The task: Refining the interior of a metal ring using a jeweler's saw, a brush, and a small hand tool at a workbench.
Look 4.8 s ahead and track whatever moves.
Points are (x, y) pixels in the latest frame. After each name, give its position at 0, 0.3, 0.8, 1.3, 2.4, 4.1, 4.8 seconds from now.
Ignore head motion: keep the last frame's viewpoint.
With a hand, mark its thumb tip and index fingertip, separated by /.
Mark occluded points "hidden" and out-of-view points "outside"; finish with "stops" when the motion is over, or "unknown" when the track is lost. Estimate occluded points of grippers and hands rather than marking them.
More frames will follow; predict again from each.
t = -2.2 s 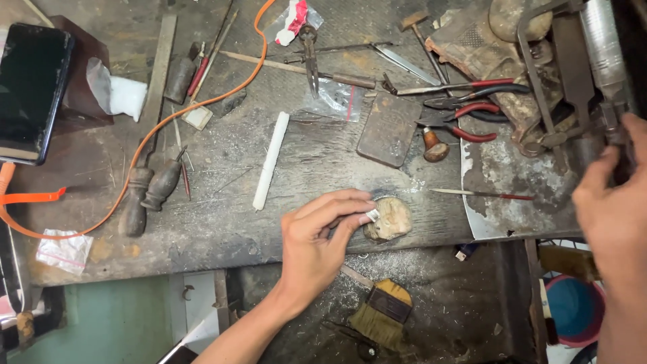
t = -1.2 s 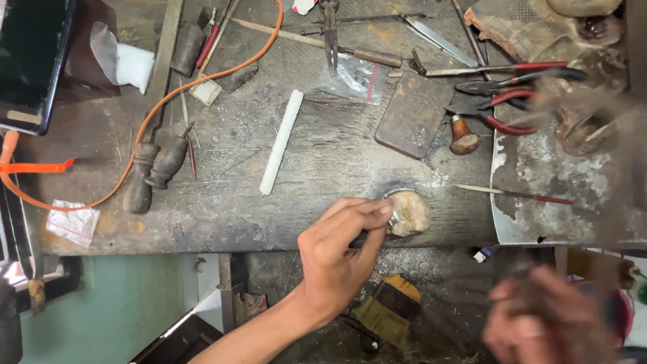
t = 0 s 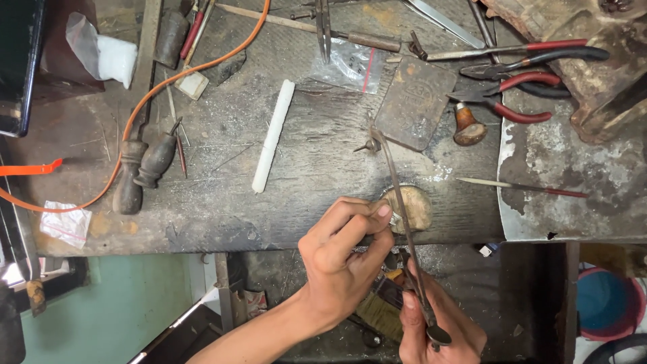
jeweler's saw: (406, 222) (405, 223) (404, 225) (403, 229) (449, 218) (432, 249) (448, 249)
right hand: (414, 294)/(411, 267) (413, 295)/(412, 266) (406, 295)/(409, 264) (406, 304)/(401, 272) (414, 297)/(410, 268) (410, 325)/(413, 290) (419, 324)/(422, 284)

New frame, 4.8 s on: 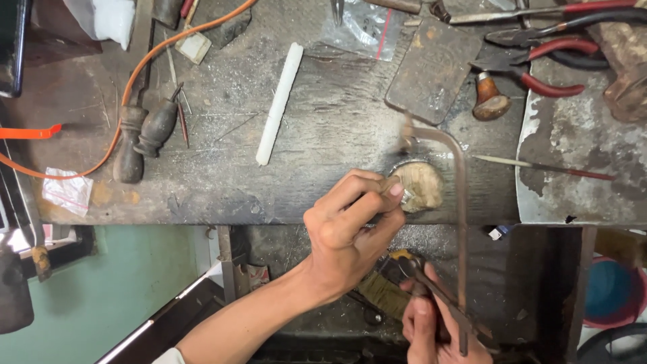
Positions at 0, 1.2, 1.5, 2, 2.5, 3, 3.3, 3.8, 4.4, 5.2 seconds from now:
silver metal ring: (406, 197) (405, 198) (406, 198) (405, 198) (402, 194) (413, 216) (415, 216) (413, 216) (416, 217) (394, 193)
jeweler's saw: (461, 231) (446, 253) (444, 252) (447, 238) (584, 229) (623, 143) (624, 155) (626, 170) (624, 172) (558, 168)
left hand: (399, 194)/(393, 204) (399, 194)/(392, 207) (399, 194)/(394, 205) (400, 193)/(393, 209) (393, 196)/(395, 197) (397, 216)/(406, 213) (401, 227)/(410, 206) (408, 234)/(403, 193) (404, 226)/(397, 209) (394, 206)/(392, 183)
right hand: (425, 305)/(429, 266) (412, 313)/(417, 278) (412, 313)/(418, 279) (408, 309)/(414, 276) (464, 295)/(490, 248) (427, 228)/(451, 184) (433, 227)/(460, 183) (430, 231)/(458, 189) (429, 228)/(456, 188) (461, 268)/(477, 218)

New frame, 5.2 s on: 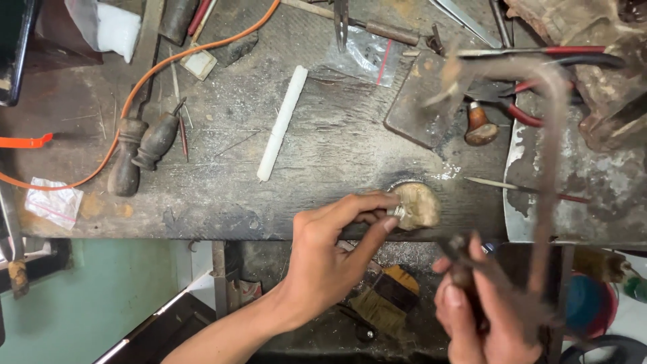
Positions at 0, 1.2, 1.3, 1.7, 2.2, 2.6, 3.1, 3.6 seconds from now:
jeweler's saw: (546, 192) (356, 229) (354, 230) (347, 230) (353, 223) stops
left hand: (395, 223)/(395, 202) (393, 228)/(391, 222) (393, 228)/(391, 226) (393, 226)/(388, 229) (391, 228)/(391, 226) (391, 229)/(393, 224) stops
right hand: (457, 284)/(471, 236) (422, 288)/(422, 269) (421, 288)/(423, 269) (405, 295)/(410, 271) stops

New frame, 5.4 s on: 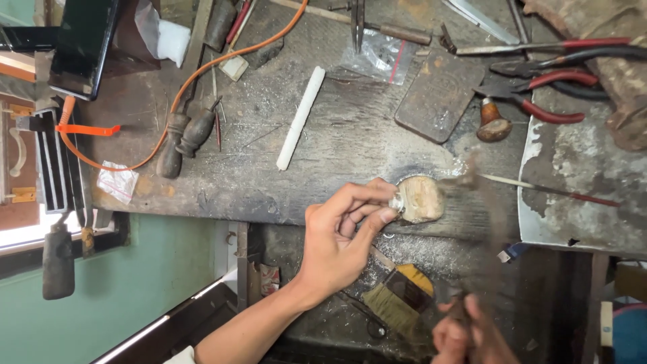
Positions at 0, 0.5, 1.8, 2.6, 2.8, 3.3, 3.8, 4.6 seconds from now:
silver metal ring: (397, 203) (386, 196) (392, 203) stops
jeweler's saw: (495, 248) (615, 258) (457, 199) (454, 231) (446, 234) (443, 244) (435, 248) (444, 218)
left hand: (392, 214)/(392, 198) (385, 211)/(383, 185) (385, 217)/(375, 224) (387, 218)/(377, 228) (387, 217)/(375, 226) (387, 216)/(376, 227) (387, 217)/(382, 224) (386, 217)/(381, 221)
right hand: (469, 300)/(457, 336) (493, 321)/(512, 286) (422, 290)/(423, 272) (424, 311)/(424, 296) (421, 311)/(419, 291) (422, 320)/(423, 298) (418, 322)/(422, 299) (417, 306)/(414, 287)

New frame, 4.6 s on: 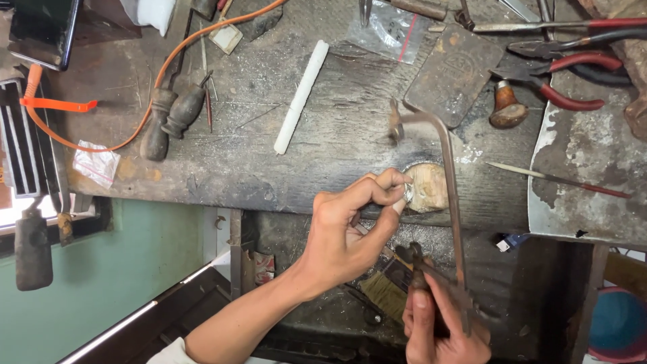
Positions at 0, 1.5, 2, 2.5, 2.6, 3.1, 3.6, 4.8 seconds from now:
jeweler's saw: (454, 207) (421, 209) (427, 221) (428, 245) (428, 236) (424, 244) (426, 228) (428, 209)
left hand: (397, 206)/(392, 210) (397, 206)/(391, 213) (398, 207)/(393, 212) (400, 208)/(393, 214) (398, 209)/(394, 215) (396, 210)/(393, 214) (394, 208)/(391, 214) (397, 194)/(403, 197)
right hand: (423, 297)/(420, 278) (416, 291)/(419, 270) (422, 305)/(422, 287) (411, 342)/(425, 321) (415, 330)/(426, 313) (414, 322)/(413, 326) (417, 312)/(414, 300) (440, 291)/(447, 259)

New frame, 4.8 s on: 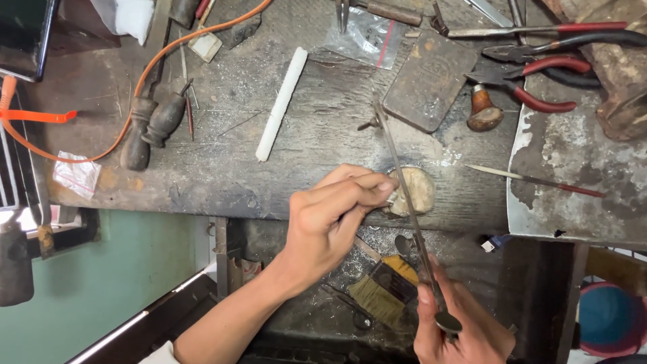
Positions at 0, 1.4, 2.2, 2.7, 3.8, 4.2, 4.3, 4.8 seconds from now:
jeweler's saw: (411, 210) (420, 202) (427, 221) (435, 200) (446, 197) (431, 169) (433, 170) (438, 202)
left hand: (377, 196)/(384, 199) (367, 189)/(361, 209) (366, 192)/(358, 213) (360, 195)/(356, 214) stops
right hand: (424, 292)/(431, 259) (419, 288)/(416, 268) (420, 297)/(417, 281) (425, 290)/(421, 267) (427, 288)/(425, 268) (416, 273)/(416, 252) (416, 273)/(417, 249) (423, 291)/(419, 272)

